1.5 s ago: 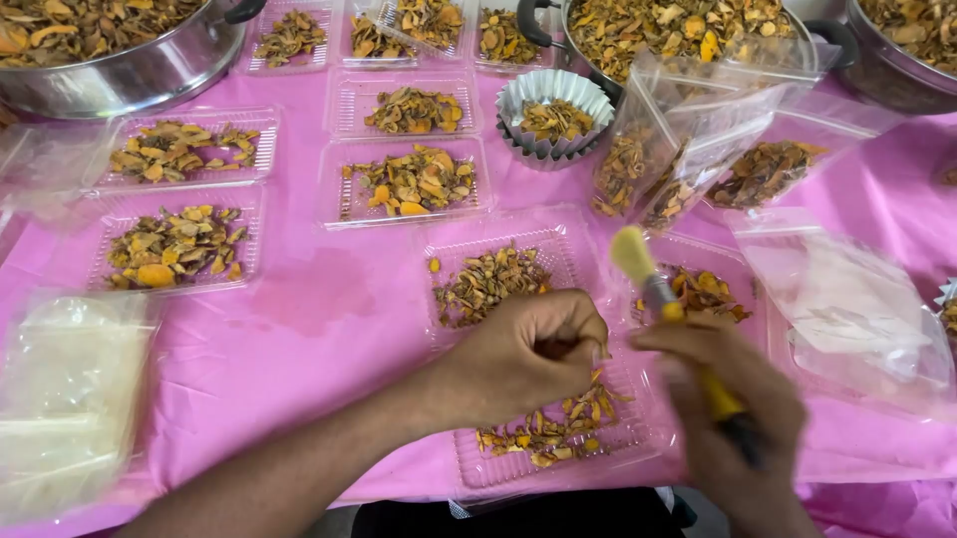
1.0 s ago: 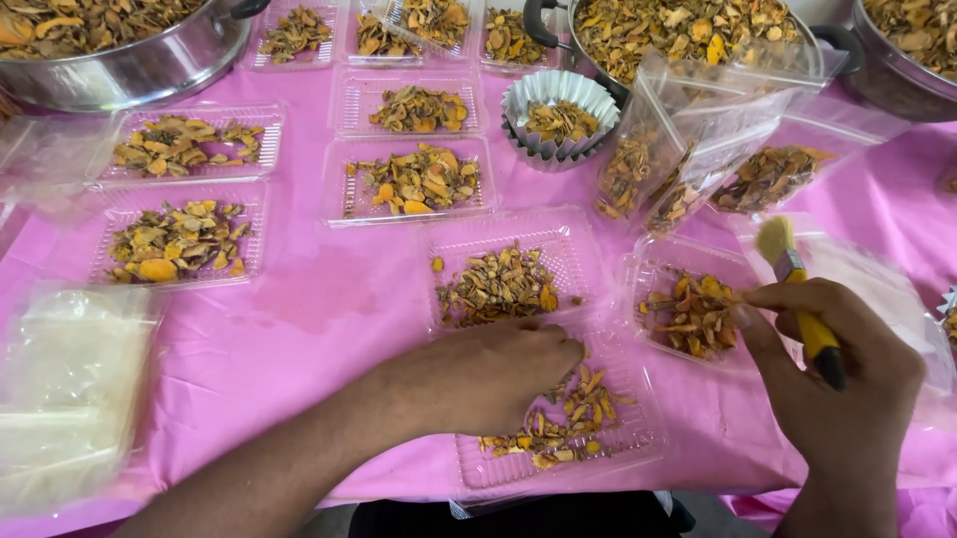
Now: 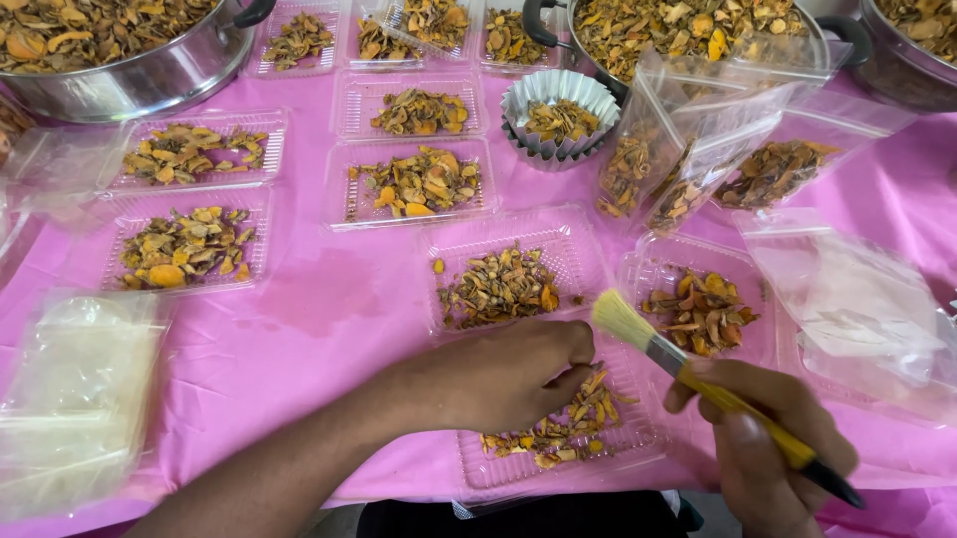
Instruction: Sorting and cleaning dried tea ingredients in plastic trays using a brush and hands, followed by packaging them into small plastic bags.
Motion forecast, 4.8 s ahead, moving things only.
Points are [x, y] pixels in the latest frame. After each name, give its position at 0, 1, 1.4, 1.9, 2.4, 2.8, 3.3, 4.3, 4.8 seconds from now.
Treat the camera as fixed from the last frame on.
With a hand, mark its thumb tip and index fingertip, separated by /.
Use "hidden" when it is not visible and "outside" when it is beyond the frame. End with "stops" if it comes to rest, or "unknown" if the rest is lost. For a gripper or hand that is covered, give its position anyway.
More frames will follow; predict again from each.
yellow-handled brush: [718, 395] [749, 422] [746, 347] [813, 305] [745, 326] [637, 360] [640, 355] [724, 382] [700, 428]
small brown dried root piece: hidden [605, 335] [617, 358] [752, 311] hidden hidden hidden hidden hidden
thin orange dried root sliver: hidden hidden hidden hidden hidden hidden hidden [624, 372] [597, 331]
left hand: [586, 373]/[556, 386] [587, 366]/[574, 359] [600, 388]/[590, 379] [598, 410]/[566, 402] [545, 387]/[532, 399] [579, 409]/[555, 404] [578, 409]/[555, 406] [607, 374]/[595, 386] [583, 341]/[563, 361]
right hand: [734, 415]/[708, 367] [747, 408]/[709, 400] [742, 353]/[719, 333] [766, 302]/[778, 301] [721, 346]/[704, 336] [619, 431]/[602, 404] [619, 418]/[615, 408] [706, 393]/[698, 357] [703, 448]/[674, 414]

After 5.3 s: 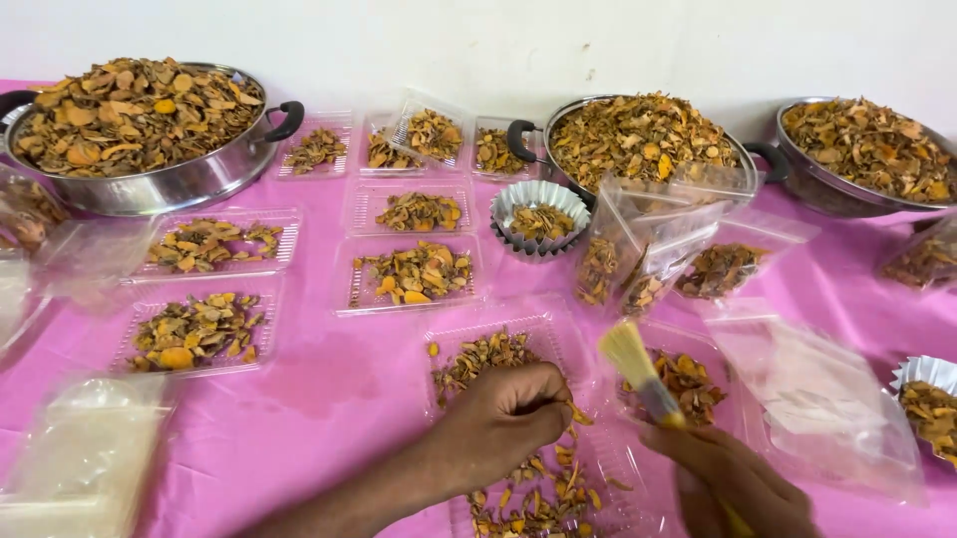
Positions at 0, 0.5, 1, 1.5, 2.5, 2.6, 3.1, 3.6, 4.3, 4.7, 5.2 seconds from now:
yellow-handled brush: [677, 426] [665, 422] [710, 473] [702, 400] [724, 426] [725, 426] [714, 433] [706, 442] [654, 467] [635, 442] [625, 470]
thin orange dried root sliver: [579, 414] [583, 399] [577, 387] [646, 408] hidden hidden hidden hidden hidden hidden hidden
left hand: [562, 411]/[549, 433] [569, 392]/[560, 411] [558, 378]/[557, 401] [602, 459]/[596, 428] [487, 466]/[482, 478] [478, 460]/[487, 469] [457, 467]/[489, 482] [491, 483]/[518, 487] [564, 487]/[553, 490] [570, 484]/[546, 485] [570, 475]/[558, 484]
right hand: [652, 494]/[638, 448] [652, 423]/[631, 386] [693, 458]/[658, 468] [653, 416]/[644, 405] [699, 447]/[684, 433] [700, 447]/[683, 434] [690, 455]/[677, 440] [684, 466]/[669, 449] [653, 521]/[610, 495] [612, 487]/[595, 481] [619, 512]/[596, 530]

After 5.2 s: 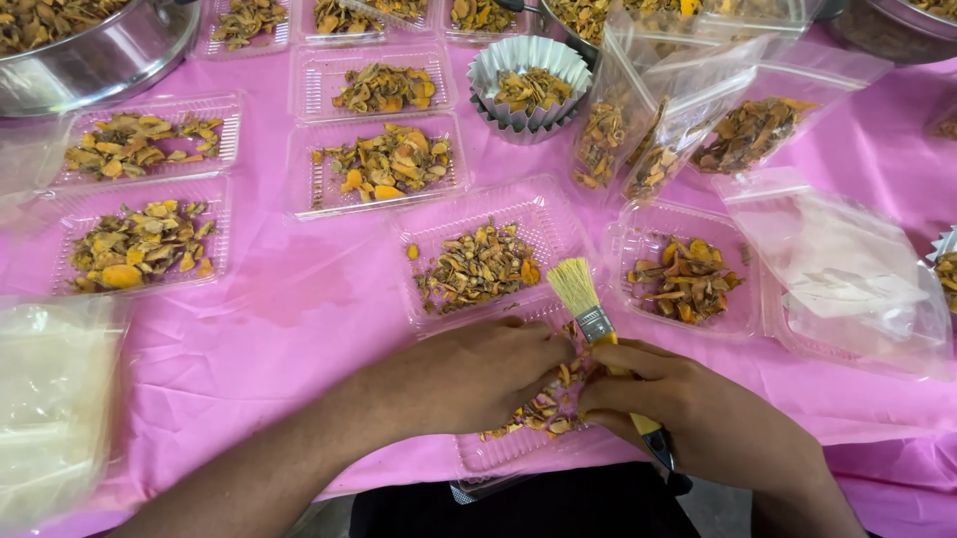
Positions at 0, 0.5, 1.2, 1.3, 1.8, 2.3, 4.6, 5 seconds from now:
yellow-handled brush: [616, 368] [644, 339] [684, 420] [718, 412] [623, 334] [696, 411] [732, 414] [626, 344]
small orange dried root slice: hidden [585, 368] [557, 318] [559, 330] [568, 342] [554, 327] hidden hidden
left hand: [556, 376]/[543, 385] [570, 370]/[568, 379] [552, 323]/[531, 346] [545, 322]/[528, 346] [559, 333]/[546, 357] [548, 331]/[524, 357] [565, 365]/[544, 384] [571, 364]/[568, 380]
right hand: [608, 410]/[583, 429] [598, 382]/[593, 359] [713, 451]/[653, 395] [744, 428]/[679, 379] [568, 375]/[580, 332] [715, 439]/[702, 386] [736, 447]/[698, 398] [590, 371]/[588, 365]

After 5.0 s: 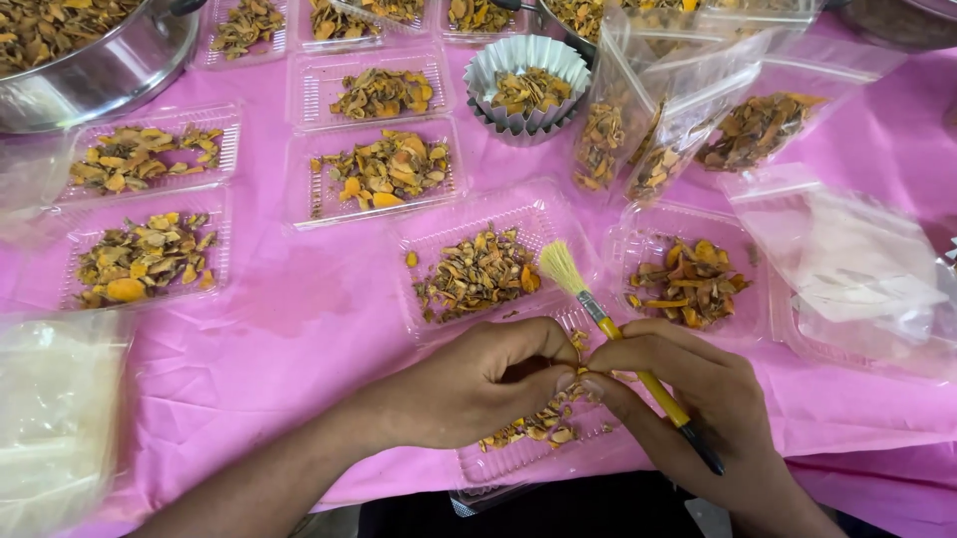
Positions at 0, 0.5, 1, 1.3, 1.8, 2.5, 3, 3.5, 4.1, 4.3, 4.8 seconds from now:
yellow-handled brush: [628, 353] [627, 353] [736, 407] [725, 360] [737, 403] [783, 271] [668, 347] [624, 352] [630, 344] stops
thin dried root strip: [583, 369] [582, 361] [554, 338] [550, 337] [559, 335] [724, 269] hidden hidden hidden hidden hidden
left hand: [572, 373]/[570, 390] [566, 371]/[555, 384] [545, 346]/[529, 366] [546, 344]/[532, 365] [547, 336]/[527, 361] [554, 380]/[536, 389] [555, 438]/[546, 433] [558, 413]/[536, 422] [530, 440]/[542, 450] [524, 442]/[574, 444] [563, 430]/[552, 423]
right hand: [591, 381]/[590, 374] [595, 372]/[591, 372] [724, 395]/[677, 409] [710, 357]/[705, 322] [743, 406]/[722, 356] [739, 266]/[739, 265] [666, 373]/[604, 359] [617, 376]/[583, 359] [616, 369]/[590, 353] stops

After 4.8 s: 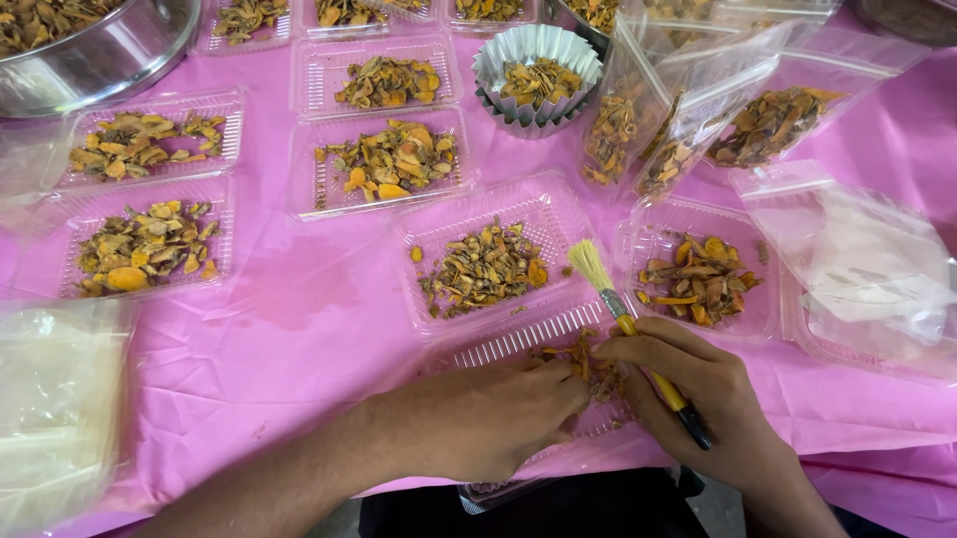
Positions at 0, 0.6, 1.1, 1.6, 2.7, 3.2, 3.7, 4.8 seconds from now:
yellow-handled brush: [640, 342] [676, 339] [676, 343] [668, 343] [743, 393] [716, 425] [609, 339] [661, 329]
small dried root chip: hidden hidden hidden hidden [559, 344] [556, 346] [578, 350] hidden
left hand: [568, 429]/[556, 422] [571, 376]/[538, 390] [526, 364]/[527, 365] [559, 361]/[545, 385] [554, 360]/[528, 380] [546, 359]/[532, 377] [571, 357]/[564, 382] [561, 373]/[551, 375]
right hand: [622, 367]/[598, 354] [632, 376]/[618, 352] [647, 391]/[627, 385] [639, 389]/[621, 372] [792, 437]/[703, 375] [741, 439]/[669, 417] [593, 378]/[579, 334] [637, 358]/[620, 341]

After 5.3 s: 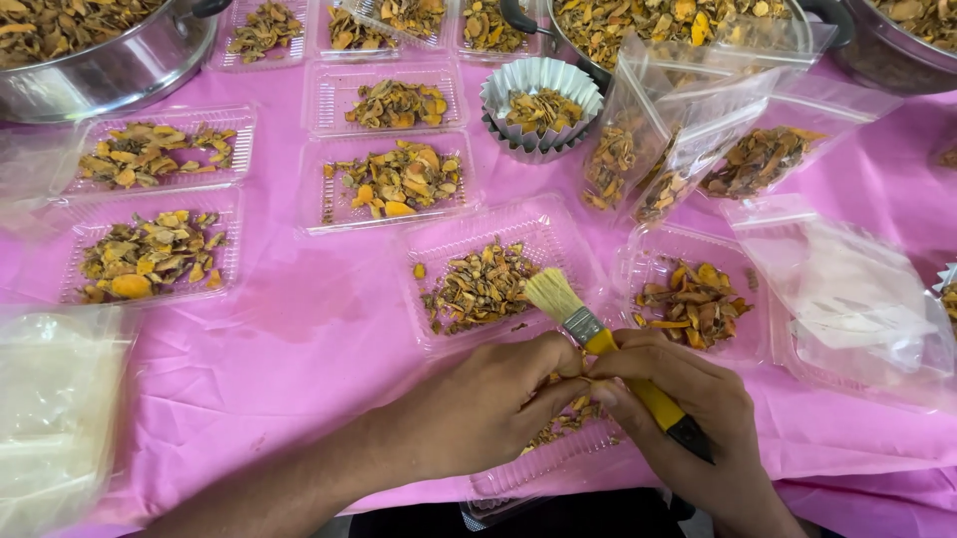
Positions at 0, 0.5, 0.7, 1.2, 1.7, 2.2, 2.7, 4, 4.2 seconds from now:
yellow-handled brush: [619, 365] [677, 373] [674, 419] [701, 369] [613, 361] [694, 407] [655, 347] [648, 392] [663, 340]
pale dried root sliver: [588, 369] [567, 354] [555, 338] [563, 346] [584, 368] [564, 335] [609, 355] hidden hidden
left hand: [587, 393]/[564, 387] [555, 363]/[546, 382] [550, 358]/[531, 375] [541, 351]/[536, 374] [572, 377]/[568, 385] [548, 342]/[539, 370] [579, 375]/[583, 381] [540, 299]/[516, 314] [539, 302]/[522, 320]
right hand: [598, 391]/[589, 374] [684, 393]/[696, 345] [663, 428]/[661, 402] [700, 378]/[679, 368] [592, 389]/[586, 376] [700, 402]/[679, 395] [631, 370]/[616, 357] [667, 391]/[652, 365] [659, 342]/[634, 327]

